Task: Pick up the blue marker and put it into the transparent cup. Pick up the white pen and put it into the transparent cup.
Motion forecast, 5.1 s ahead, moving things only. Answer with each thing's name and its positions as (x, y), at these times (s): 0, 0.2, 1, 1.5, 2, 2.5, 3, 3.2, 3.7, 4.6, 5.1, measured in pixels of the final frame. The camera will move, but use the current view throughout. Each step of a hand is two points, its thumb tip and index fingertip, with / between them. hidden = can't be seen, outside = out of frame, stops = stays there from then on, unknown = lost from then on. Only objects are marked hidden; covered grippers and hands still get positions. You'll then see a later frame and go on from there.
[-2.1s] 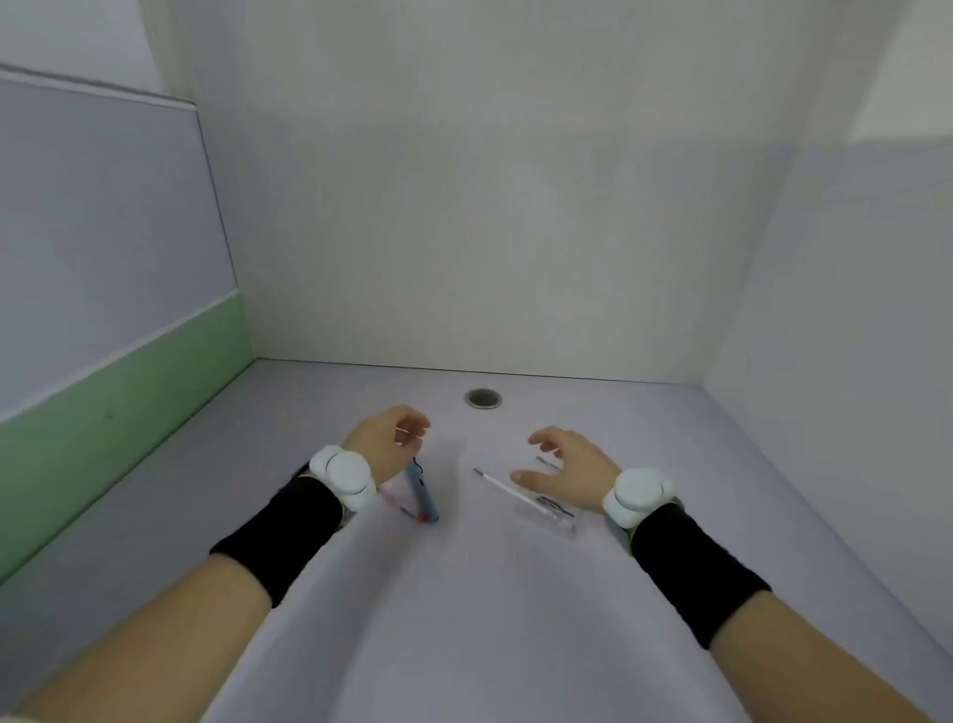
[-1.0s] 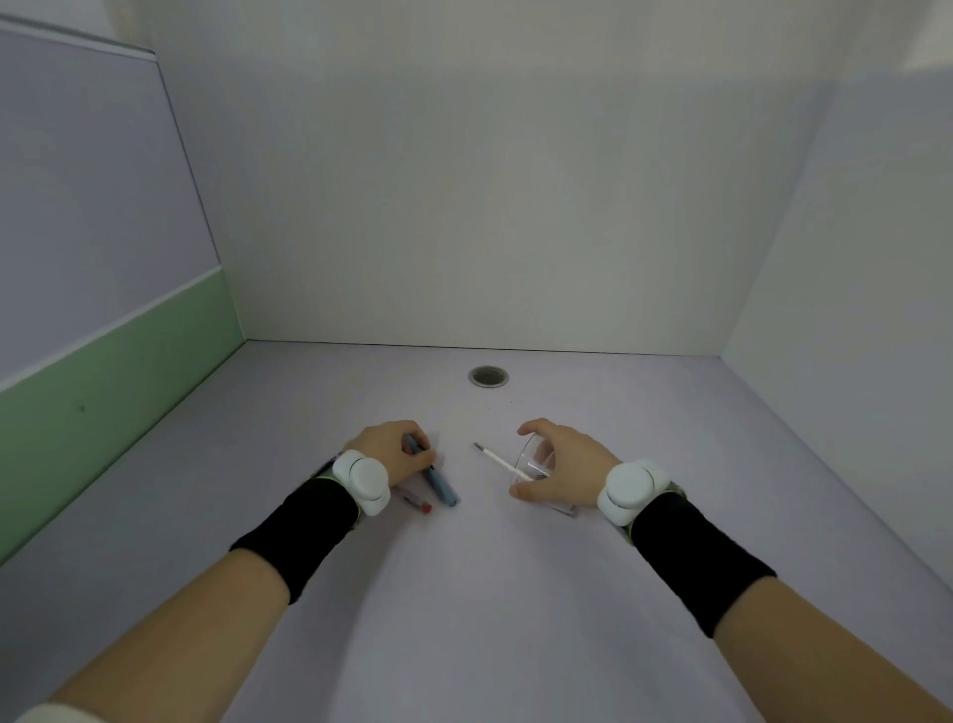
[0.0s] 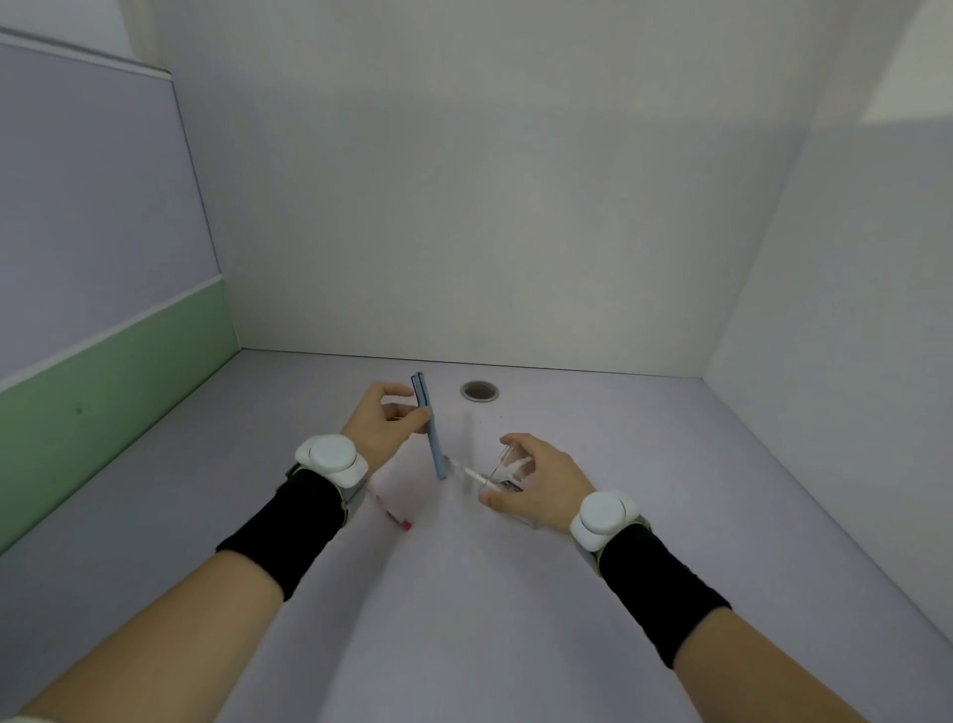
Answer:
blue marker: (429, 426) (445, 425) (495, 439) (509, 422) (496, 431) (493, 434) (497, 436) (496, 437) (493, 436) (486, 444) (461, 435)
white pen: (482, 479) (455, 468) (455, 468) (450, 463) (442, 476) (420, 468) (435, 452) (441, 451) (446, 377) (478, 430) (453, 424)
transparent cup: (514, 482) (513, 484) (525, 469) (527, 451) (518, 454) (516, 455) (518, 456) (519, 457) (517, 457) (506, 459) (485, 454)
left hand: (427, 410)/(413, 396) (438, 409)/(425, 386) (476, 435)/(482, 406) (438, 443)/(442, 440) (449, 462)/(440, 465) (426, 458)/(423, 449) (434, 462)/(428, 461) (437, 459)/(430, 468) (452, 383)/(450, 379) (416, 429)/(429, 423) (374, 460)/(353, 446)
right hand: (481, 492)/(499, 439) (478, 495)/(498, 440) (501, 468)/(518, 427) (506, 453)/(523, 420) (490, 463)/(510, 426) (489, 466)/(507, 429) (491, 468)/(509, 430) (491, 467)/(509, 429) (492, 468)/(507, 432) (481, 465)/(496, 430) (459, 454)/(477, 420)

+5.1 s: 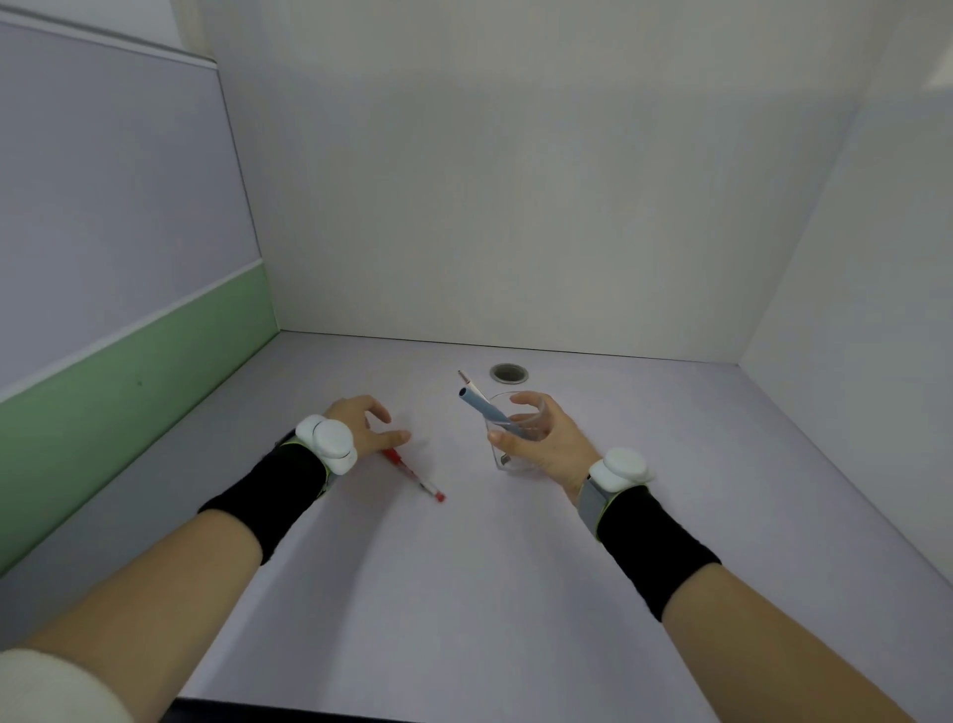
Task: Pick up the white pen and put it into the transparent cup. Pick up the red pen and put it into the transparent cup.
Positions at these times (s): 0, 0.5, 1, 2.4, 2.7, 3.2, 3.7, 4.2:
blue marker: (493, 413) (492, 419) (489, 427) (471, 434) (469, 433) (479, 427) (491, 419) (492, 416)
white pen: (485, 401) (486, 407) (481, 414) (461, 423) (461, 424) (471, 416) (483, 407) (483, 404)
red pen: (410, 473) (410, 477) (402, 482) (484, 365) (499, 382) (521, 395) (532, 393) (526, 388)
transparent cup: (517, 432) (518, 437) (515, 444) (498, 443) (498, 445) (505, 439) (515, 436) (513, 432)
left hand: (406, 437)/(386, 424) (403, 449)/(386, 448) (392, 448)/(380, 446) (487, 340)/(483, 327) (505, 356)/(501, 343) (468, 334)/(477, 344) (435, 359)/(451, 370) (473, 417)/(476, 407)
right hand: (490, 432)/(508, 400) (491, 438)/(509, 404) (488, 448)/(508, 413) (470, 454)/(487, 413) (469, 456)/(486, 413) (476, 450)/(494, 409) (489, 444)/(509, 404) (488, 437)/(511, 405)

